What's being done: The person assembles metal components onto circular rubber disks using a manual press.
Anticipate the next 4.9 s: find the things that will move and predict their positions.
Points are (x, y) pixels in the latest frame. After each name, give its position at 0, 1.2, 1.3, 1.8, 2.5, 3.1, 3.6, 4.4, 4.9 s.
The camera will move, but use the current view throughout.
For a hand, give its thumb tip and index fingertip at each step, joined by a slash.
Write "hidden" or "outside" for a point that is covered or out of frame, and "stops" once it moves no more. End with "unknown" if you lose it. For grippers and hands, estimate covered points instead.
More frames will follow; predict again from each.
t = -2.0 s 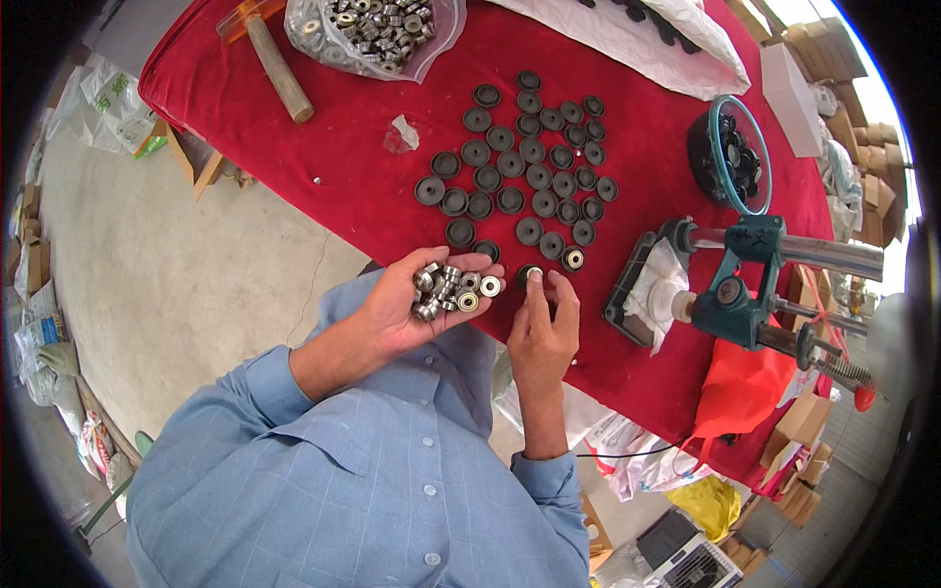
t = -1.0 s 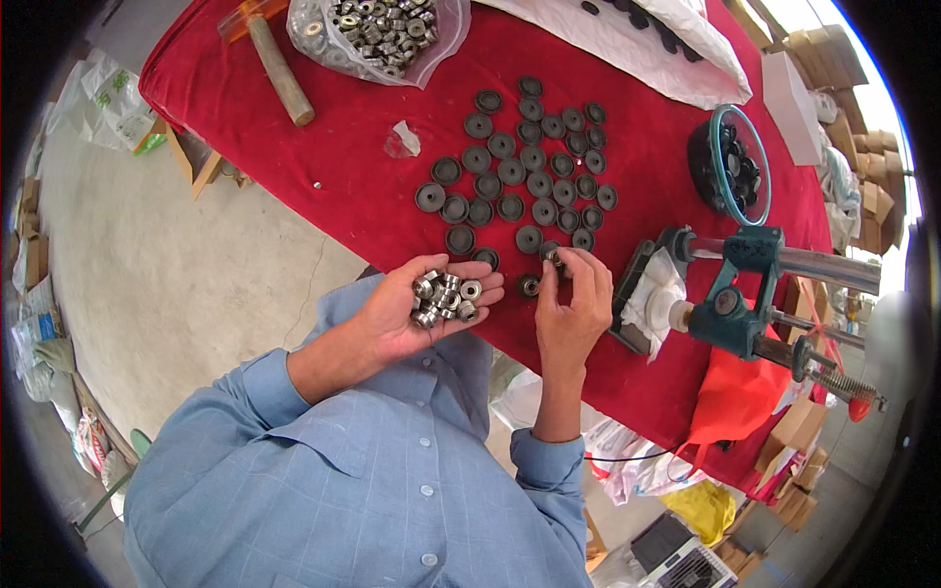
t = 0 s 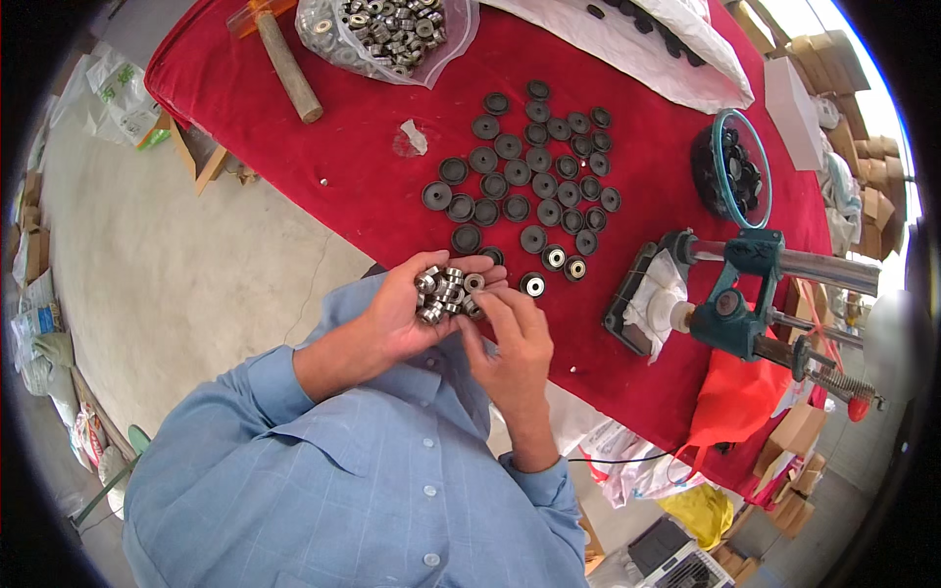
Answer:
handful of metal bearings: (445, 294) (443, 292) (431, 291) (376, 262) (392, 273) (361, 247) (356, 240) (356, 242) (382, 240)
silver metal bearing: (472, 304) (532, 236) (537, 242) stops
silver metal bearing: hidden hidden hidden hidden (420, 262) (439, 201) (431, 199) (421, 191) (429, 196)
left hand: (443, 250)/(489, 259) (437, 250)/(482, 261) (423, 248)/(470, 257) (363, 224)/(408, 221) (389, 232)/(436, 231) (350, 211)/(395, 202) (344, 205)/(386, 197) (345, 210)/(382, 199) (374, 209)/(415, 202)
right hand: (471, 314)/(485, 289) (524, 269)/(531, 235) (508, 267)/(513, 227) (460, 248)/(452, 211) (422, 285)/(424, 256) (442, 216)/(448, 189) (432, 214)/(430, 197) (429, 219)/(426, 194) (437, 226)/(439, 200)

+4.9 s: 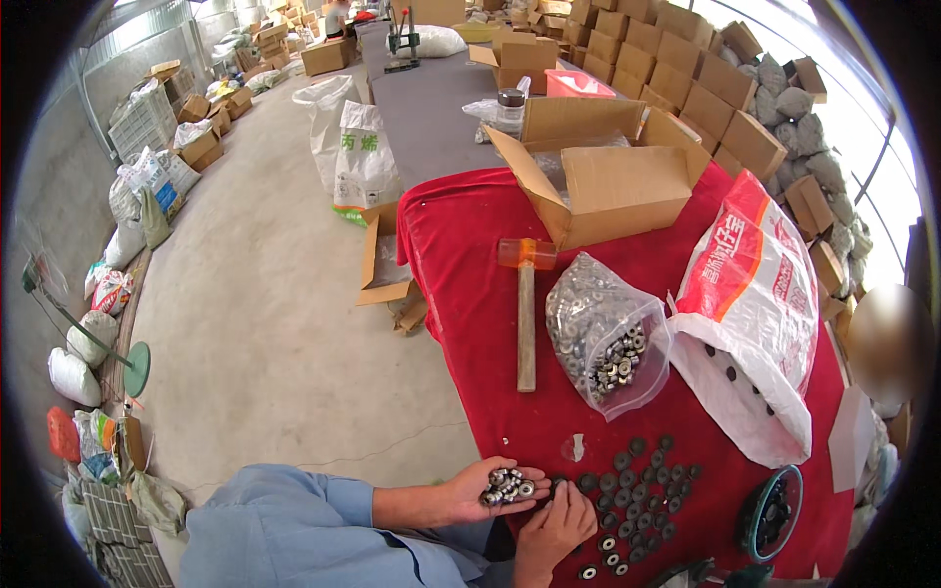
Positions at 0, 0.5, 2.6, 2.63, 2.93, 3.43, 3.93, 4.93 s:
handful of metal bearings: (506, 487) (511, 510) (509, 504) (508, 505) (502, 508) (500, 507) (505, 509) (509, 507)
silver metal bearing: hidden (534, 515) (623, 496) stops
silver metal bearing: hidden hidden hidden hidden (545, 502) (544, 498) (631, 529) (627, 529)
left hand: (515, 465)/(543, 475) (521, 488)/(551, 500) (522, 480)/(546, 497) (521, 481)/(544, 497) (522, 484)/(534, 496) (519, 482)/(529, 493) (525, 485)/(548, 506) (528, 483)/(555, 500)
right hand: (552, 503)/(565, 488) (529, 523)/(541, 510) (567, 524)/(583, 501) (557, 521)/(574, 499) (533, 518)/(545, 494) (525, 518)/(539, 493) (625, 539)/(635, 528) (534, 527)/(553, 508)

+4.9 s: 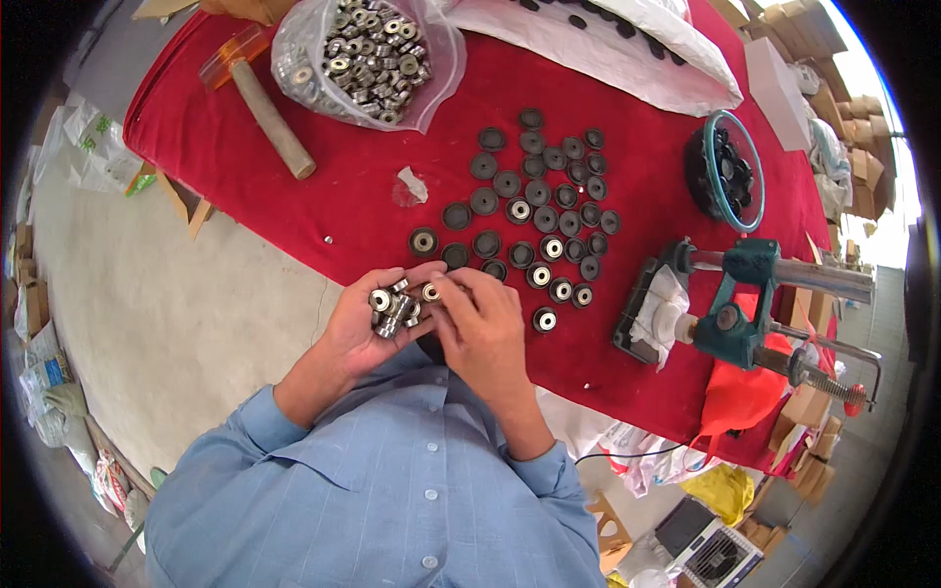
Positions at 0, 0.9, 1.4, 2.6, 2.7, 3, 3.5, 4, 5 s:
silver metal bearing: (431, 291) (586, 264) stops
silver metal bearing: hidden hidden hidden hidden hidden hidden (416, 300) (574, 220) (567, 224)
right hand: (439, 311)/(438, 277) (581, 285)/(588, 267) (520, 300)/(531, 270) (544, 248)/(544, 221) (545, 248)/(545, 220) (510, 268)/(516, 231) (432, 322)/(422, 296) (576, 230)/(578, 215) (413, 331)/(414, 300)

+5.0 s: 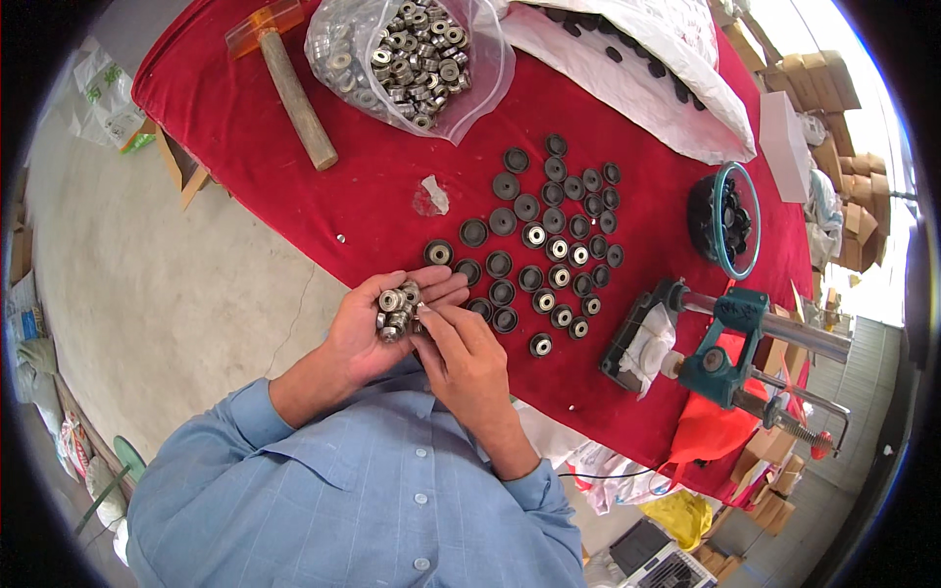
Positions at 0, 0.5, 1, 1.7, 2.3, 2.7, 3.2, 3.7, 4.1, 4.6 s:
silver metal bearing: (419, 312) (435, 306) (502, 221) stops
silver metal bearing: hidden hidden hidden hidden (545, 200) (526, 205) stops
silver metal bearing: hidden hidden hidden hidden hidden hidden hidden (425, 307) (555, 217) (550, 216)
left hand: (401, 272)/(449, 269) (404, 274)/(450, 271) (411, 276)/(457, 281) (403, 277)/(447, 271) (416, 283)/(458, 283) (415, 281)/(458, 283) (415, 277)/(458, 276) (409, 274)/(449, 281) (418, 281)/(459, 288) (413, 279)/(457, 285)
right hand: (418, 340)/(424, 311) (445, 320)/(445, 301) (508, 239)/(507, 224) (453, 301)/(447, 267) (544, 217)/(549, 206) (528, 232)/(528, 209) (533, 243)/(532, 207) (445, 306)/(441, 288) (559, 231)/(561, 222) (550, 250)/(551, 221)

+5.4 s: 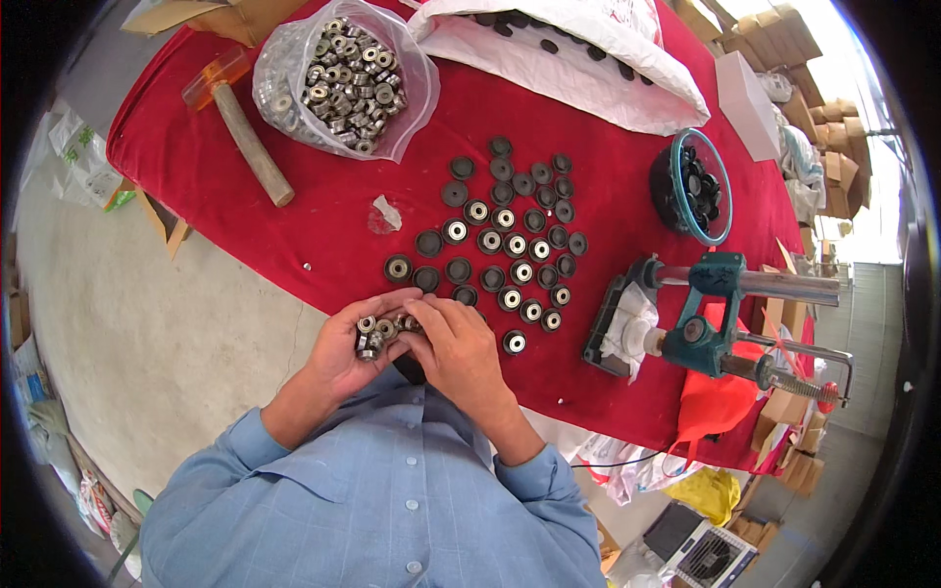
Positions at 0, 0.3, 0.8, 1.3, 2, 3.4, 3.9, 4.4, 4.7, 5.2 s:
silver metal bearing: (410, 320) (540, 268) (578, 246) stops
silver metal bearing: hidden hidden hidden hidden hidden hidden hidden hidden (375, 325) (461, 196)
right hand: (408, 334)/(409, 306) (532, 274)/(550, 260) (583, 248)/(592, 239) (579, 259)/(577, 244) (500, 307)/(498, 279) (570, 235)/(568, 210) (565, 246)/(564, 214) (491, 290)/(490, 255) (394, 346)/(380, 327) (466, 209)/(469, 193)

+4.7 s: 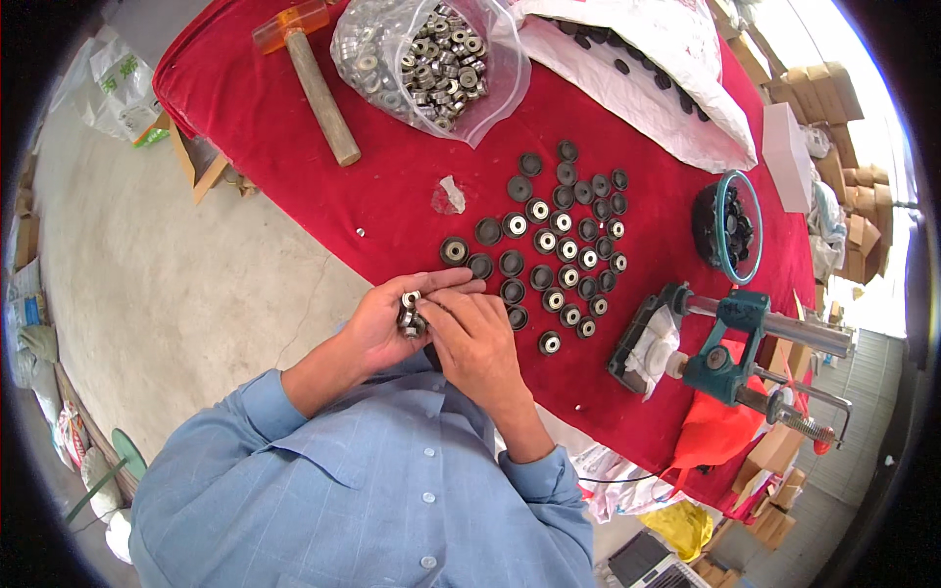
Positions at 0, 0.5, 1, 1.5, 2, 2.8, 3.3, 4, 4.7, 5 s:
silver metal bearing: (421, 301) (526, 191) (518, 186) stops
silver metal bearing: hidden hidden hidden (424, 306) (450, 289) (591, 194) (581, 191) stops
silver metal bearing: hidden hidden hidden hidden hidden hidden hidden (421, 312) (601, 186) (601, 182)
right hand: (433, 326)/(424, 305) (526, 204)/(532, 190) (524, 227)/(521, 187) (439, 324)/(434, 297) (455, 298)/(450, 267) (593, 196)/(601, 189) (588, 219)/(587, 193) (428, 327)/(425, 306) (604, 197)/(606, 184) (601, 213)/(601, 185)

